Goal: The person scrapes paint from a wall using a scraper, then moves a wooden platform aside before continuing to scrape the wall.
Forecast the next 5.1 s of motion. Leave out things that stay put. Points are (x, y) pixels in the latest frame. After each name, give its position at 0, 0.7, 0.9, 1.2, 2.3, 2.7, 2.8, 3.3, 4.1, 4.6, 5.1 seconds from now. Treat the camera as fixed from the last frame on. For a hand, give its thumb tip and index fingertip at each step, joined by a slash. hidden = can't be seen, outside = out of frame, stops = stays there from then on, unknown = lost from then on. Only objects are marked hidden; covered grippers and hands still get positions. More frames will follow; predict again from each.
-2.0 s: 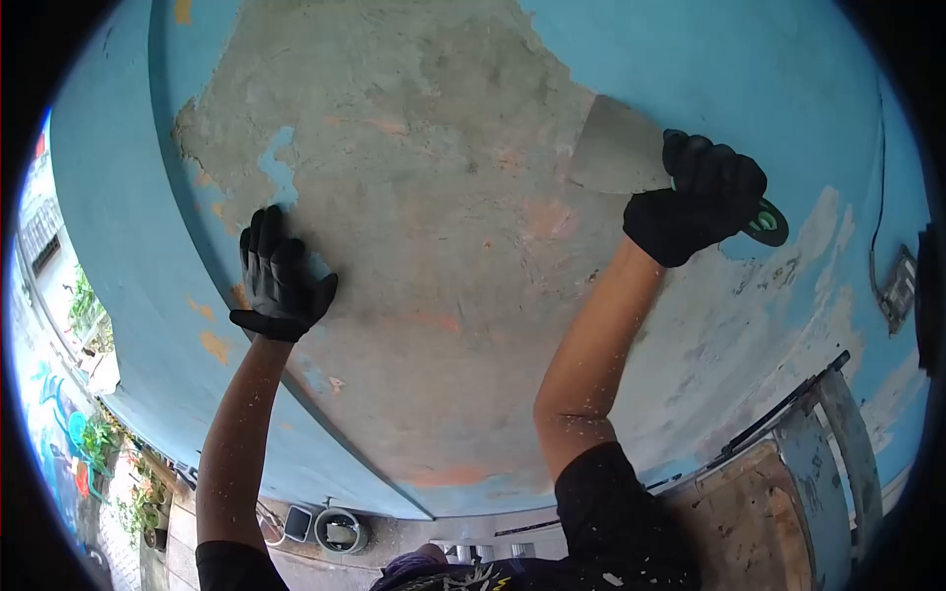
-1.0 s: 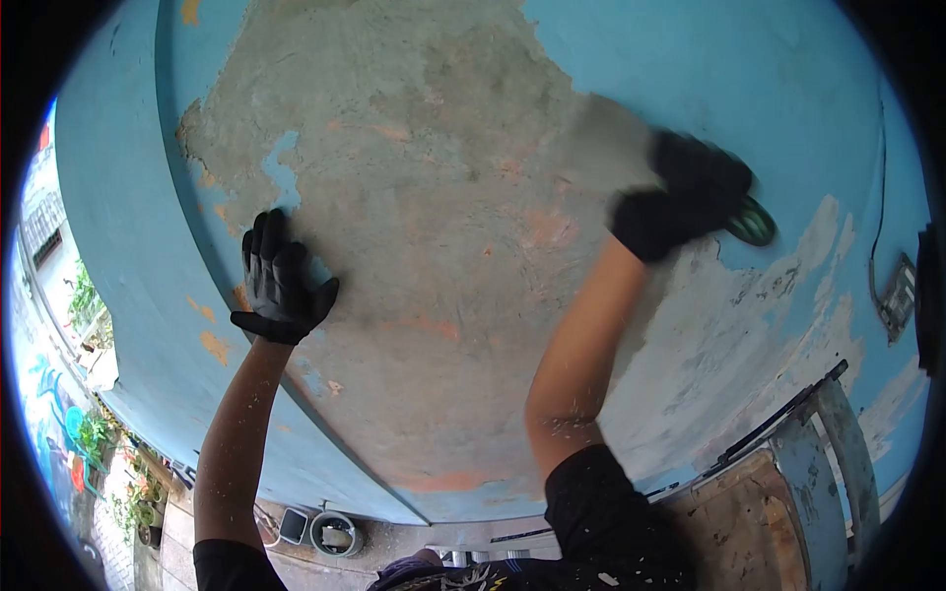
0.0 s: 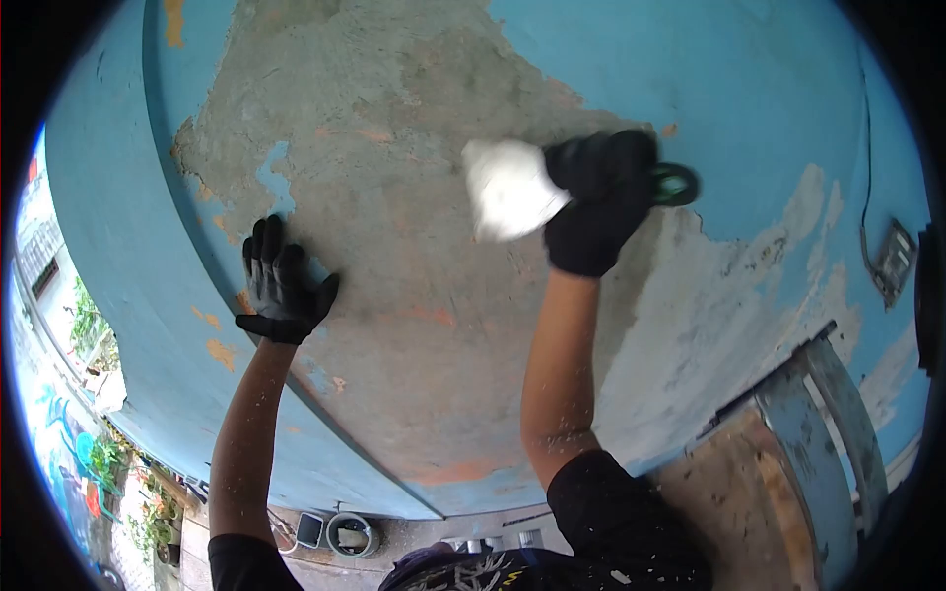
metal scraper with green and black handle: (563, 188) (498, 418) (480, 141) (550, 113) (549, 88) (578, 118) (521, 93) (574, 121) (529, 103) (568, 124) (539, 106)
left hand: (331, 276)/(302, 251) (537, 458)/(551, 417) (466, 31)/(487, 57) (558, 45)/(555, 48) (541, 18)/(542, 36) (560, 54)/(565, 64) (504, 33)/(531, 51) (572, 89)/(567, 80) (540, 51)/(535, 70) (573, 69)/(558, 83) (529, 47)/(529, 61)
right hand: (627, 137)/(616, 182) (577, 450)/(584, 395) (626, 405)/(631, 377) (628, 402)/(626, 382) (617, 423)/(623, 386) stops

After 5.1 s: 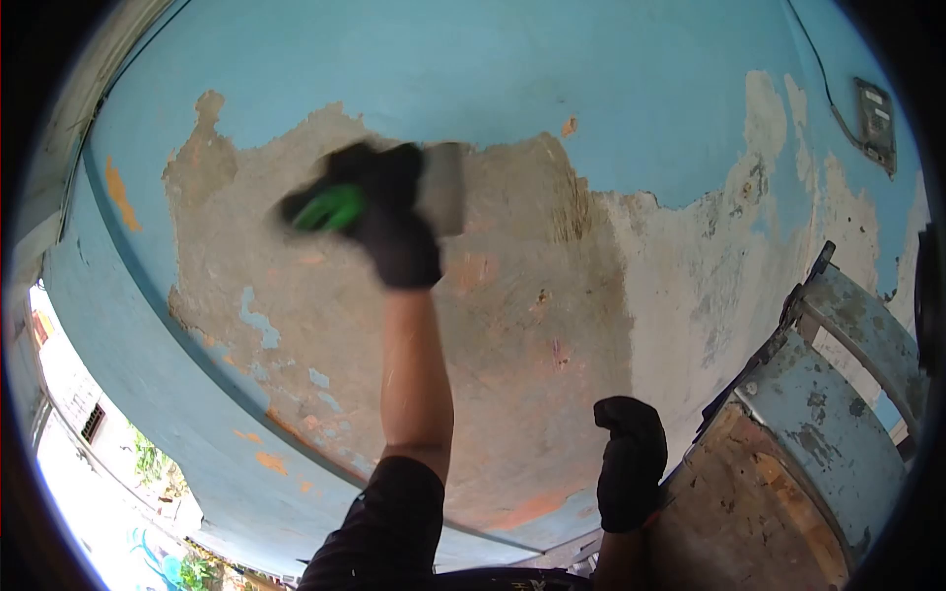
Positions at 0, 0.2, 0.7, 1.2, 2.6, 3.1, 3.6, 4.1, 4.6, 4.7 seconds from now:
metal scraper with green and black handle: (393, 197) (398, 205) (440, 178) (449, 178) (469, 167) (412, 198) (472, 166) (444, 185) (496, 166) (498, 162)
left hand: (356, 153)/(368, 159) (366, 163)/(367, 171) (386, 131)/(395, 145) (419, 133)/(428, 134) (427, 121)/(430, 122) (393, 145)/(394, 163) (447, 111)/(448, 129) (439, 130)/(427, 143) (471, 123)/(474, 139) (486, 104)/(487, 121)

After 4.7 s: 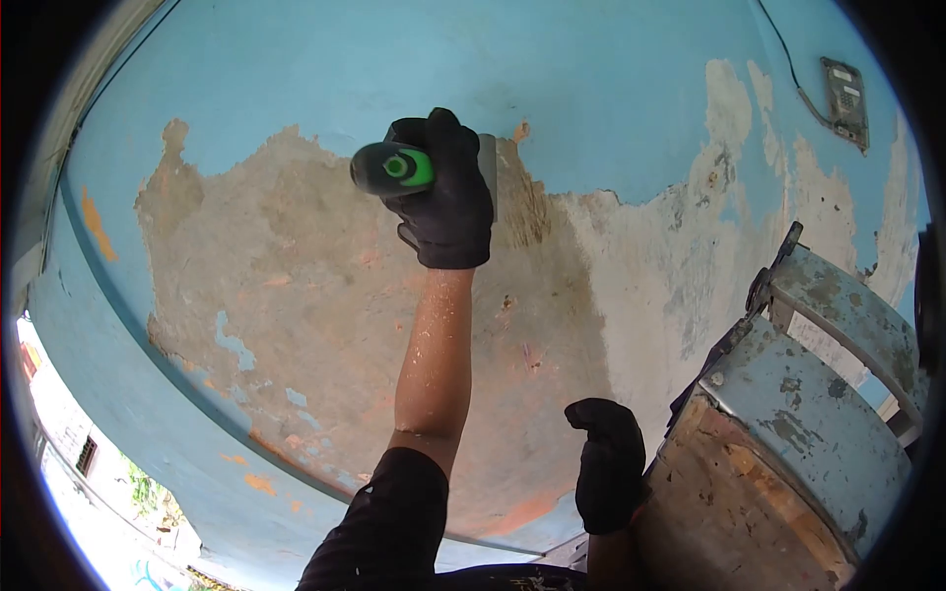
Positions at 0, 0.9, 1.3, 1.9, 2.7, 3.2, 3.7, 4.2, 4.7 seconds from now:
metal scraper with green and black handle: (442, 174) (371, 204) (406, 174) (399, 180) (378, 186) (473, 158) (456, 157) (407, 163) (459, 160)
left hand: (427, 118)/(429, 135) (374, 143)/(371, 148) (378, 128)/(385, 135) (369, 118)/(373, 139) (376, 124)/(373, 138) (443, 100)/(450, 113) (450, 102)/(435, 104) (393, 98)/(401, 112) (450, 98)/(449, 122)

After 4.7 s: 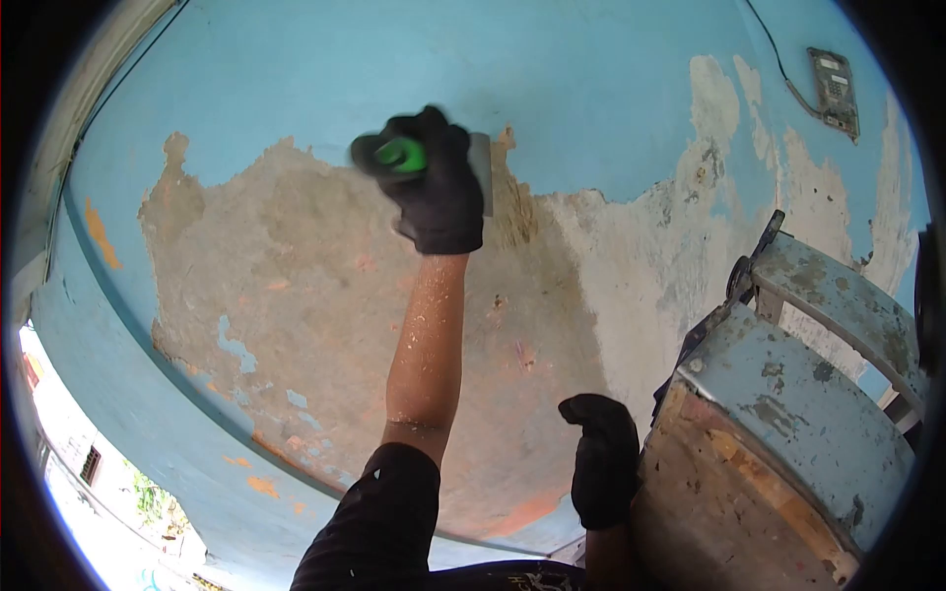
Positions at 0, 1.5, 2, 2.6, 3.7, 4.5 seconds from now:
metal scraper with green and black handle: (440, 165) (490, 442) (403, 287) (416, 243) (497, 210) (518, 290)
left hand: (430, 108)/(429, 130) (513, 452)/(501, 422) (403, 426)/(316, 406) (413, 427)/(331, 405) (410, 424)/(328, 402) (426, 417)/(334, 399)
right hand: (581, 458)/(575, 406) (492, 434)/(494, 399) (400, 309)/(422, 293) (417, 255)/(414, 255) (496, 198)/(501, 190) (503, 217)/(501, 208)

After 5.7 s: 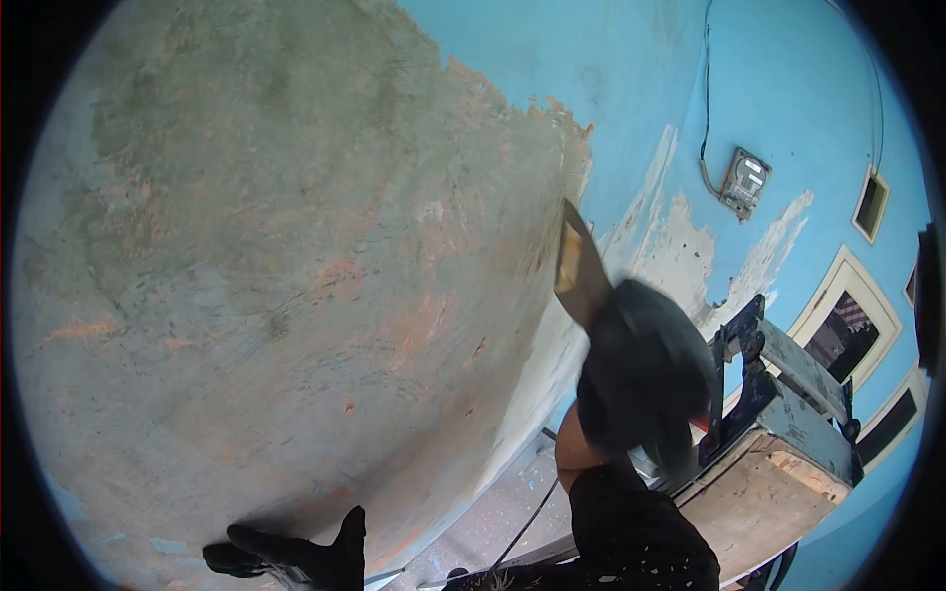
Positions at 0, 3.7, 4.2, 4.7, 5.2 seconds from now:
metal scraper with green and black handle: (609, 321) (625, 289) (658, 331) (657, 333) (660, 287)
left hand: (366, 515)/(233, 530) (359, 508)/(231, 531) (360, 510)/(227, 532) (333, 523)/(223, 524) (365, 514)/(230, 527)
right hand: (597, 298)/(595, 272) (655, 273)/(653, 259) (616, 231)/(615, 218) (636, 262)/(630, 239) (669, 274)/(688, 260)

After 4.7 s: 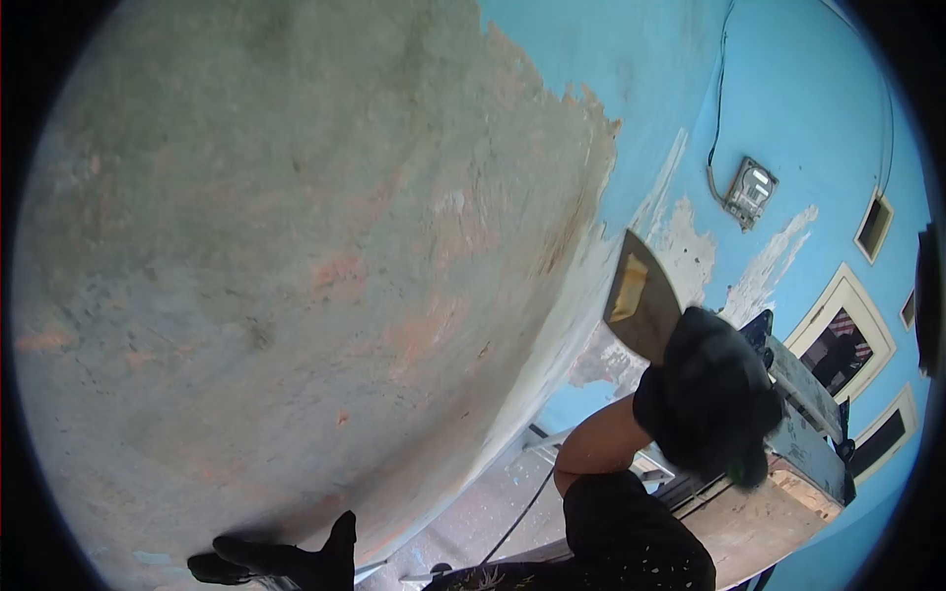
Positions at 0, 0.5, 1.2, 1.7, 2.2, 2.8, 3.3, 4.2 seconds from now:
metal scraper with green and black handle: (674, 349) (673, 298) (654, 270) (708, 303) (692, 281) outside (719, 550) (785, 282)
left hand: (322, 528)/(209, 531) (357, 521)/(217, 539) (359, 519)/(222, 545) (331, 520)/(211, 542) (329, 516)/(210, 542) outside/(482, 560) (753, 517)/(713, 537) (813, 225)/(789, 258)
right hand: (657, 272)/(652, 248) (683, 285)/(703, 272) (669, 234)/(658, 214) (718, 292)/(721, 294) (661, 225)/(664, 223) outside (718, 588)/(745, 549) (736, 569)/(755, 535)

